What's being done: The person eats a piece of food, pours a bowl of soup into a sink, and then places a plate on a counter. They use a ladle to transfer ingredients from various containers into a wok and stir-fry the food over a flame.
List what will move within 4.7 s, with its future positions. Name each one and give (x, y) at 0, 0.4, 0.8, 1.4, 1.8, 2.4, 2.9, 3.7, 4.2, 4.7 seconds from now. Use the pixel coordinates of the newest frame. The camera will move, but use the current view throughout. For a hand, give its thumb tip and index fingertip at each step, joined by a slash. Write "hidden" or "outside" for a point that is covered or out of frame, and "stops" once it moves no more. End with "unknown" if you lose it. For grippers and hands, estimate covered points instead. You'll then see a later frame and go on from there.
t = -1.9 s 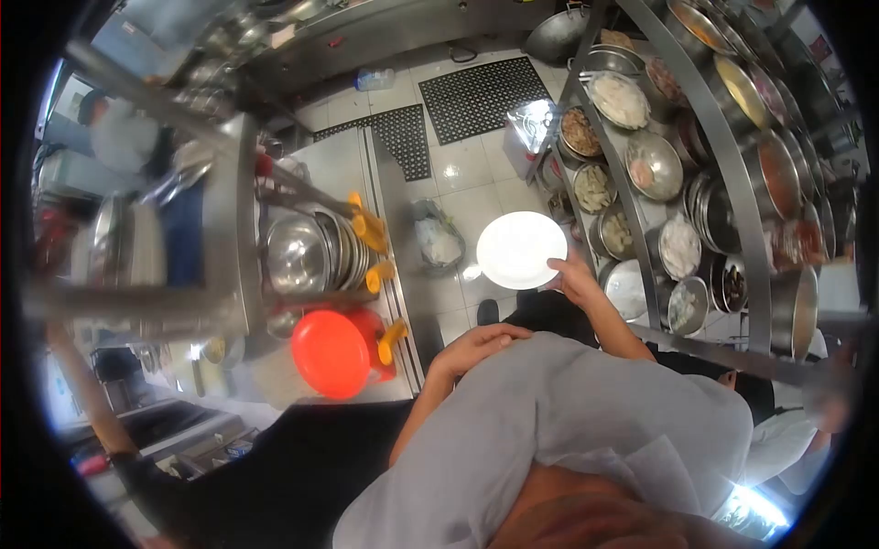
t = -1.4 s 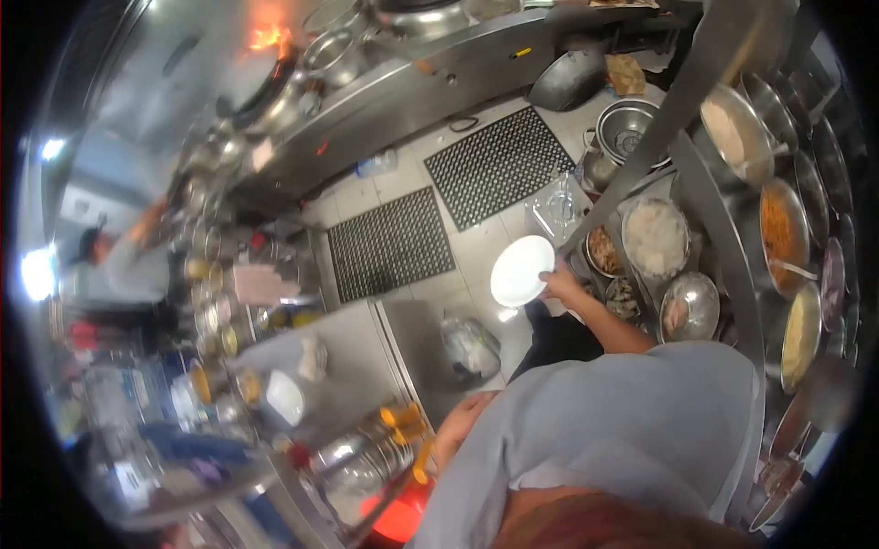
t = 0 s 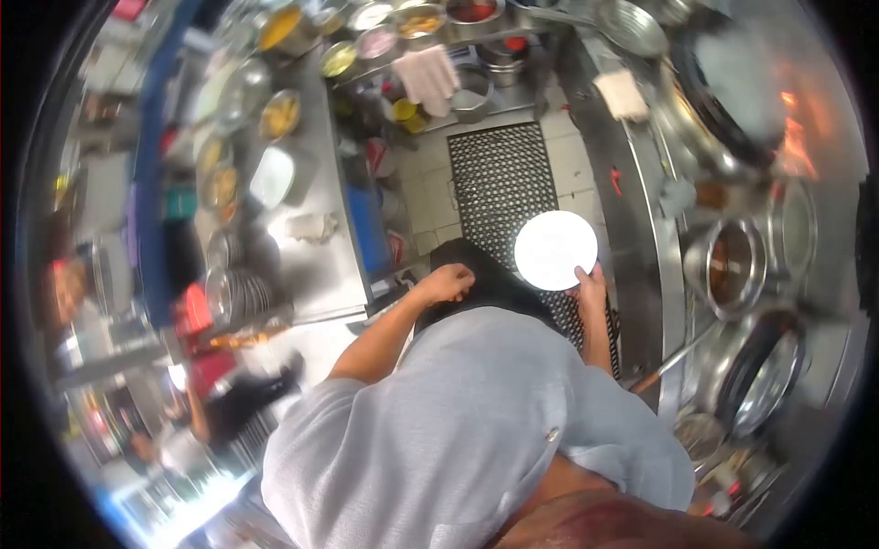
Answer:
round white plate: (556, 250) (453, 153) (351, 133) hidden hidden hidden hidden hidden hidden hidden
white mug: hidden hidden hidden (345, 148) (333, 149) (339, 167) (341, 167) (341, 167) hidden hidden
left hand: (474, 278)/(470, 280) (435, 180)/(439, 185) (348, 146)/(349, 148) (328, 125)/(319, 141) (350, 143)/(341, 148) (352, 164)/(344, 166) (399, 192)/(391, 195) (465, 233)/(457, 232) (470, 209)/(479, 210) (513, 84)/(514, 83)
right hand: (577, 268)/(579, 259) (479, 152)/(478, 153) (482, 177)/(484, 187) (491, 167)/(492, 179) (490, 167)/(490, 178) (332, 118)/(336, 120) (331, 132)/(330, 130) (346, 143)/(348, 142) (563, 184)/(572, 204) (723, 100)/(718, 98)

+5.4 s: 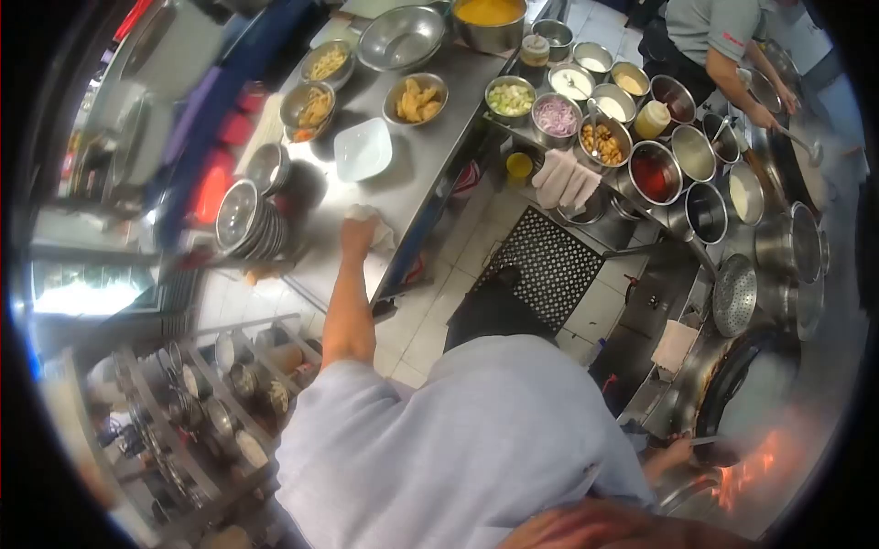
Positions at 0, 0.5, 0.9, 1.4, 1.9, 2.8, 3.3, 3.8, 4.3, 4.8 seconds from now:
white folded cloth: (371, 231) (703, 342) (738, 377) (723, 379) (707, 371) (706, 359) (713, 353) (722, 387) (730, 370) (736, 337)
long steel ladle: (707, 441) (719, 459) (704, 489) (707, 493) (721, 477) (763, 431) (786, 392) (788, 421) (725, 444) (617, 532)
black wok: (749, 391) (749, 391) (747, 402) (742, 399) (736, 402) (743, 398) (759, 386) (762, 407) (748, 395) (749, 398)
green vegetable pieces: hidden hidden hidden (754, 399) (750, 381) (749, 344) (745, 318) (742, 300) stops
left hand: (376, 212)/(369, 215) (717, 334)/(718, 328) (752, 377)/(744, 378) (731, 382)/(730, 383) (715, 372)/(714, 379) (715, 361)/(712, 368) (728, 350)/(721, 367) (738, 384)/(729, 397) (733, 374)/(730, 376) (736, 349)/(736, 347)
right hand: (688, 431)/(685, 434) (670, 464)/(677, 466) (638, 490)/(647, 491) (645, 472)/(650, 479) (656, 459)/(664, 466) (709, 431)/(715, 433) (761, 393)/(762, 392) (758, 420)/(762, 419) (669, 427)/(673, 430) (580, 529)/(580, 523)

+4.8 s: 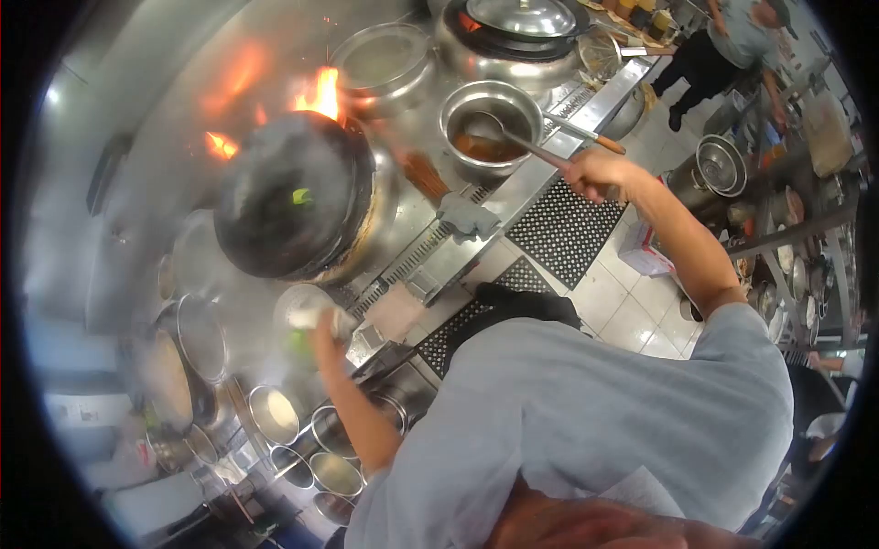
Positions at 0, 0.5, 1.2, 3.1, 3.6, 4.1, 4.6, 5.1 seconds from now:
white folded cloth: (324, 321) (366, 388) (328, 358) (469, 471) (539, 509) (510, 505) (468, 495) (295, 234)
long steel ladle: (529, 147) (531, 125) (320, 215) hidden hidden hidden (365, 179) (351, 148)
perforated steel strainer: (305, 323) (307, 327) (232, 275) (307, 323) stops
green vegetable pieces: (299, 340) (306, 332) (229, 288) (302, 192) stops
small steel bowl: outside outside outside outside outside (561, 545) (414, 477) (330, 336)
golden fried food pieces: hidden hidden hidden outside outside (562, 544) (414, 471) (334, 309)
left hand: (326, 311)/(322, 304) (366, 383)/(368, 374) (340, 359)/(326, 352) (450, 476)/(451, 464) (531, 523)/(530, 522) (564, 523)/(569, 527) (471, 487)/(450, 496) (297, 211)/(285, 213)
right hand: (577, 180)/(571, 182) (596, 191)/(579, 178) (386, 261)/(378, 250) (219, 271)/(222, 268) (198, 188)/(200, 207) (279, 246)/(269, 255) (415, 169)/(400, 186) (457, 164)/(426, 169)

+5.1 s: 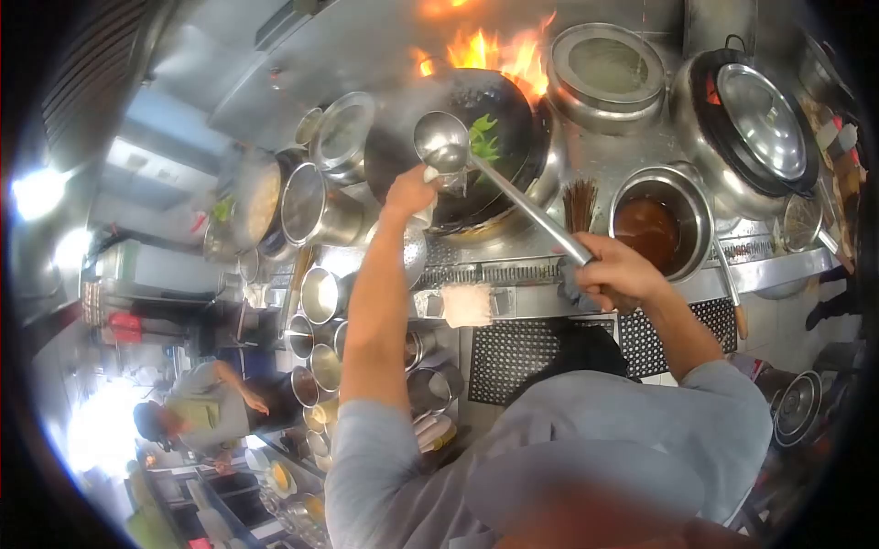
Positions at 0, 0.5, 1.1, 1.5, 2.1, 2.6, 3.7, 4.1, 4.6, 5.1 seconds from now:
white folded cloth: (427, 196) (409, 203) (372, 337) (432, 522) (491, 517) hidden (435, 226) (430, 240) (346, 411) (349, 458)
long steel ladle: (505, 187) (544, 146) (512, 163) (376, 370) (357, 408) (360, 383) (474, 149) (486, 158) (335, 396) (333, 440)
small steel bowl: (396, 297) (432, 163) (364, 283) (398, 512) (397, 546) stops
golden fried food pieces: (419, 275) (461, 153) stops
left hand: (440, 180)/(430, 171) (405, 167)/(414, 182) (378, 335)/(358, 326) (416, 521)/(409, 526) (485, 509)/(476, 502) (506, 518)/(505, 513) (432, 212)/(441, 214) (418, 226)/(433, 230) (349, 419)/(346, 392) (343, 460)/(349, 444)
right hand: (581, 279)/(558, 254) (598, 247)/(590, 214) (562, 238)/(557, 205) (446, 407)/(434, 395) (406, 425)/(402, 416) (417, 406)/(408, 397) (515, 212)/(516, 203) (522, 243)/(525, 225) (371, 439)/(371, 438) (294, 334)/(283, 330)

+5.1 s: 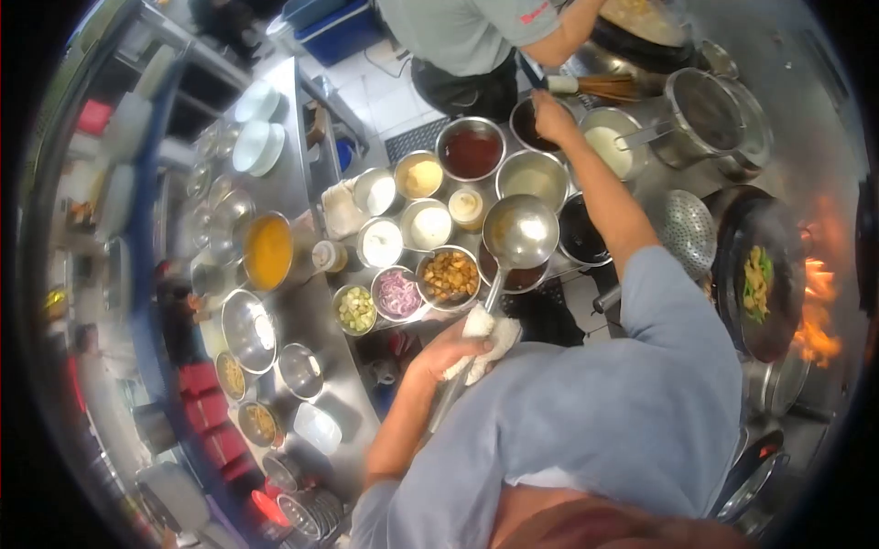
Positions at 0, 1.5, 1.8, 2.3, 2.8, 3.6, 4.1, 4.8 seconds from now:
white folded cloth: (488, 340) (407, 392) (411, 437) (399, 419) (396, 399) (396, 373) (398, 363) (395, 341)
long steel ladle: (493, 295) (383, 352) (380, 411) (373, 391) (374, 373) (376, 346) (379, 329) (378, 315)
small metal seasoning spoon: hidden hidden (373, 242) (370, 239) (376, 241) (413, 232) hidden hidden
left hand: (491, 345)/(499, 319) (414, 408)/(419, 375) (409, 441)/(412, 418) (396, 422)/(402, 401) (392, 400)/(399, 382) (392, 374)/(400, 356) (395, 363)/(404, 344) (395, 340)/(403, 326)
right hand: (539, 109)/(534, 89) (424, 217)/(423, 211) (426, 251)/(429, 242) (368, 238)/(371, 235) (382, 210)/(384, 220) (417, 185)/(420, 192) (425, 157)/(428, 161) (419, 145)/(420, 152)

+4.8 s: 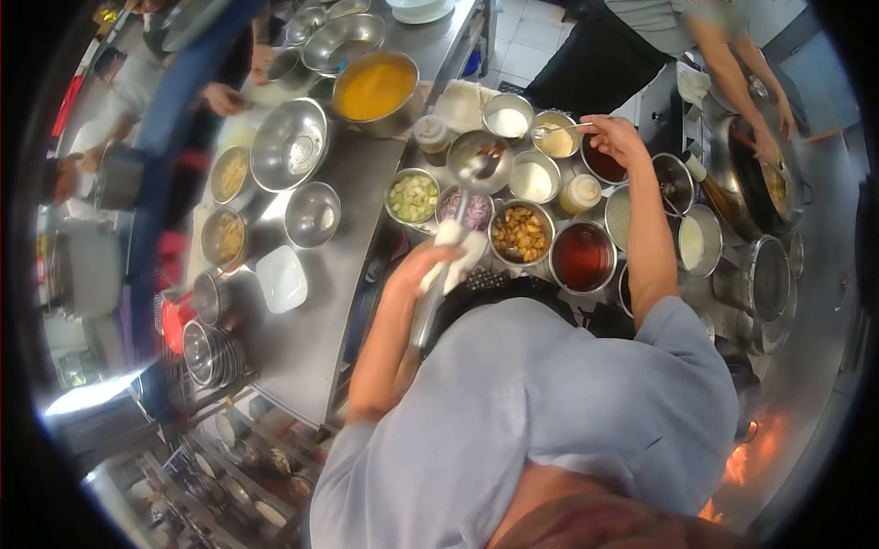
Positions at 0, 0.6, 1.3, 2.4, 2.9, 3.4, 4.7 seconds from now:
white folded cloth: (455, 254) (426, 285) (439, 287) (380, 312) (380, 277) (385, 310) (396, 386)
long steel ladle: (457, 220) (425, 237) (442, 243) (366, 274) (368, 249) (377, 271) (417, 356)
yellowish squeeze bottle: (580, 194) (585, 183) (539, 181) (591, 199) stops
clear squeeze bottle of dark liquid: (433, 139) (433, 139) (433, 139) (423, 130) (412, 81) (444, 128) hidden
left hand: (460, 254)/(467, 245) (428, 288)/(443, 267) (443, 288)/(454, 271) (379, 314)/(393, 298) (377, 274)/(392, 259) (383, 311)/(397, 294) (391, 394)/(399, 381)
right hand: (592, 117)/(584, 121) (578, 194)/(602, 137) (526, 195)/(527, 175) (410, 150)/(421, 114) (390, 128)/(375, 130) (455, 141)/(465, 111) (521, 296)/(528, 280)

